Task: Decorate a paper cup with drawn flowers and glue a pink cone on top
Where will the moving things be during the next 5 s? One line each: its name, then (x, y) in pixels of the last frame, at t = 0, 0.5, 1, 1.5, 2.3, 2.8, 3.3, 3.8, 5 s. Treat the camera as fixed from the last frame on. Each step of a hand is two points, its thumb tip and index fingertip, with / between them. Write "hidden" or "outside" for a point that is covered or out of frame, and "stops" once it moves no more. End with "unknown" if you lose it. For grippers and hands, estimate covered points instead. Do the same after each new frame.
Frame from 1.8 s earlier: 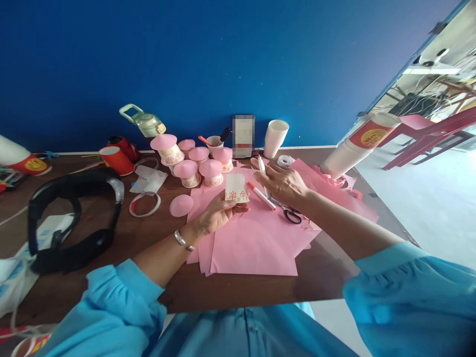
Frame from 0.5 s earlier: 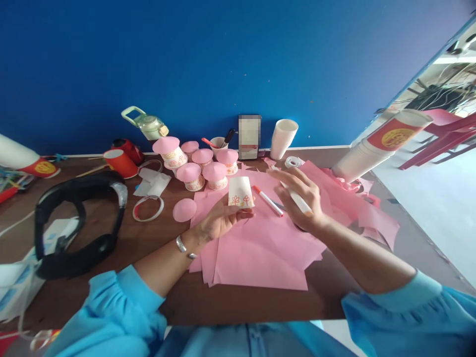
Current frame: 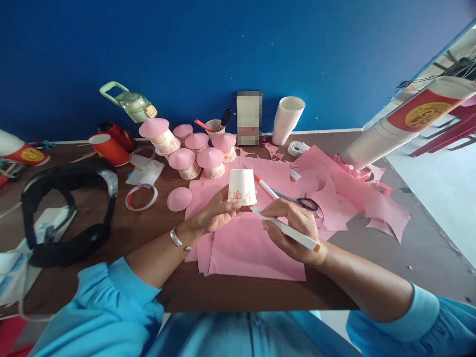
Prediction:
left hand: (242, 204)/(250, 195) (248, 210)/(252, 200) (249, 210)/(254, 198) (250, 210)/(255, 198) (244, 209)/(250, 198) stops

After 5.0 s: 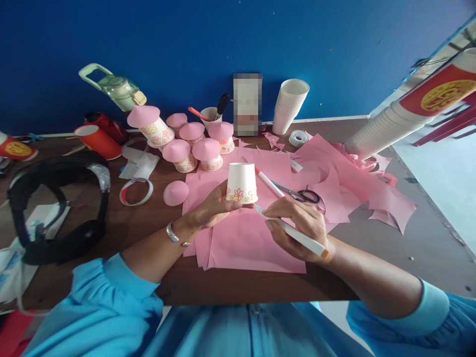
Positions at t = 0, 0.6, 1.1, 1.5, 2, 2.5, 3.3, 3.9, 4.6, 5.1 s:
white marker with orange end: (295, 233) (291, 229) (292, 226) (294, 230) (291, 235) (291, 237) (294, 218) (293, 226) (291, 233) (291, 231)
left hand: (245, 204)/(252, 192) (245, 205)/(251, 194) (242, 205)/(249, 191) (244, 206)/(252, 191) (247, 208)/(252, 196) (250, 213)/(254, 183) (245, 196)/(255, 181) (250, 209)/(256, 195) (246, 206)/(252, 197) (248, 207)/(253, 199)
right hand: (271, 216)/(264, 220) (269, 213)/(264, 217) (269, 209)/(265, 214) (270, 212)/(267, 216) (269, 218)/(263, 221) (268, 221)/(262, 224) (270, 209)/(269, 196) (268, 217)/(264, 209) (269, 219)/(265, 221) (269, 216)/(265, 220)

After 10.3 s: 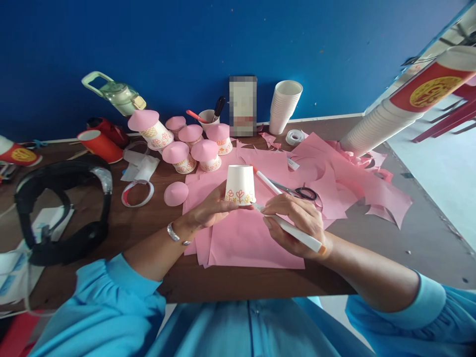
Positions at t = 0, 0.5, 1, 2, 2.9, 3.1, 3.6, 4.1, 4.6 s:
left hand: (244, 207)/(250, 191) (243, 205)/(252, 186) (244, 207)/(245, 178) (247, 208)/(251, 199) (245, 211)/(251, 190) (246, 211)/(251, 192) stops
right hand: (269, 214)/(261, 218) (268, 209)/(263, 207) (267, 211)/(262, 203) (266, 213)/(262, 205) (265, 215)/(258, 216) (263, 215)/(257, 215) (262, 214)/(256, 215) (262, 213)/(257, 216) (263, 215)/(259, 220)

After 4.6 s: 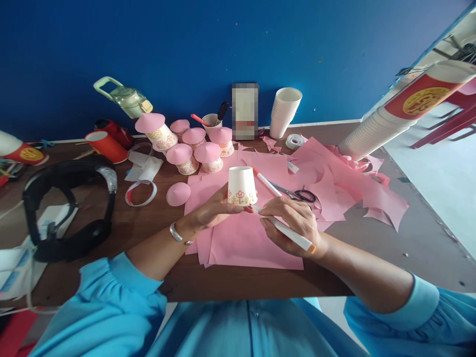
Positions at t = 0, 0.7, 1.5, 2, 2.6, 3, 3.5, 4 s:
left hand: (247, 211)/(251, 195) (246, 210)/(252, 196) (249, 212)/(252, 203) (250, 214)/(254, 190) (237, 199)/(249, 180) (243, 204)/(250, 189) (238, 200)/(247, 178) (240, 205)/(246, 190)

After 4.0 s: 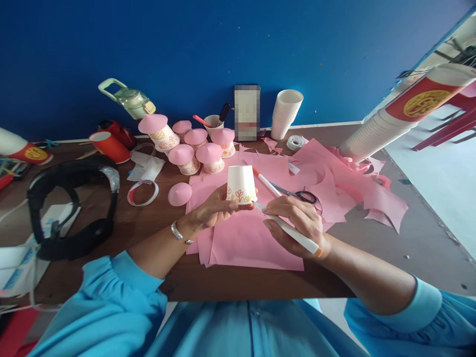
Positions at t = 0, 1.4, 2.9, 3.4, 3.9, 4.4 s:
white marker with orange end: (290, 230) (290, 206) (287, 234) stops
left hand: (241, 205)/(247, 190) (235, 193)/(249, 183) (250, 208)/(255, 186) (253, 210)/(256, 180) (254, 209)/(260, 183) (257, 210)/(260, 193)
right hand: (268, 217)/(263, 216) (275, 202)/(265, 194) (265, 217)/(261, 216) (265, 215)/(264, 218) (265, 214)/(263, 217) (264, 214)/(260, 216)

